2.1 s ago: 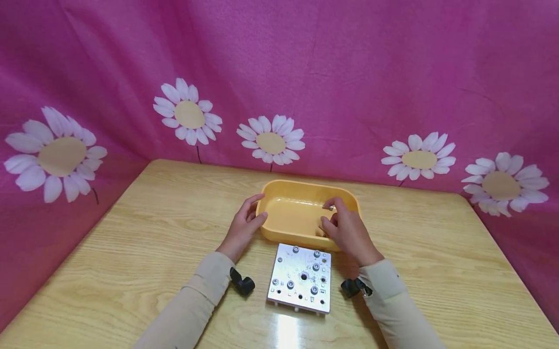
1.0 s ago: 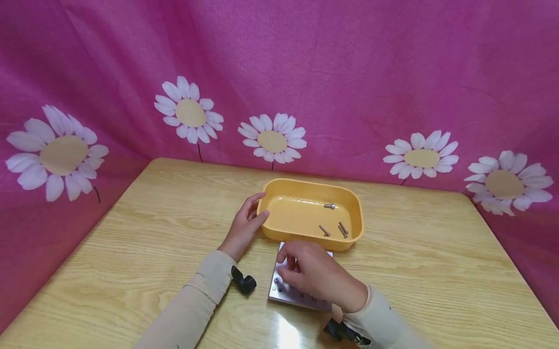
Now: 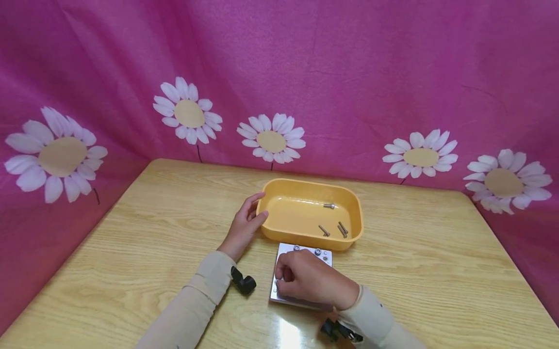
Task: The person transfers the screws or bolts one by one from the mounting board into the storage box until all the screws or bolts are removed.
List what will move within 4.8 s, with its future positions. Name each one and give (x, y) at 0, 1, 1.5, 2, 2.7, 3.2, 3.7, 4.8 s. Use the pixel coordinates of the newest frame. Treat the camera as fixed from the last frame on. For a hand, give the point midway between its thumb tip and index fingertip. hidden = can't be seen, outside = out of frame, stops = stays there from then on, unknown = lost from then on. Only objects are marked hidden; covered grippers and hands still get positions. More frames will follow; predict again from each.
small silver bolt: hidden hidden (278, 282) (278, 283) (284, 271) (303, 243) (321, 225) (320, 223)
right hand: (282, 277) (284, 278) (285, 276) (284, 273) (290, 261) (311, 238) (325, 223) (320, 222)

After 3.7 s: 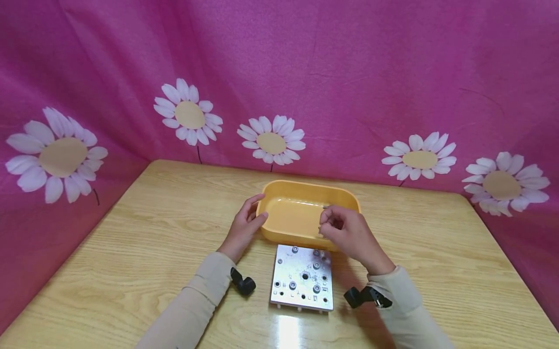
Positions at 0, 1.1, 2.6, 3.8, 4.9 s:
right hand: (324, 224) (320, 224) (305, 228) (284, 260) (286, 257)

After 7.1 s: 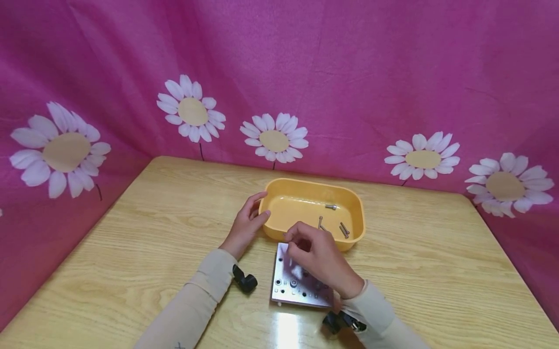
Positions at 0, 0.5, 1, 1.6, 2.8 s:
small silver bolt: (288, 245) (306, 228) (322, 219) (323, 222) (321, 224)
right hand: (291, 241) (304, 227) (320, 219) stops

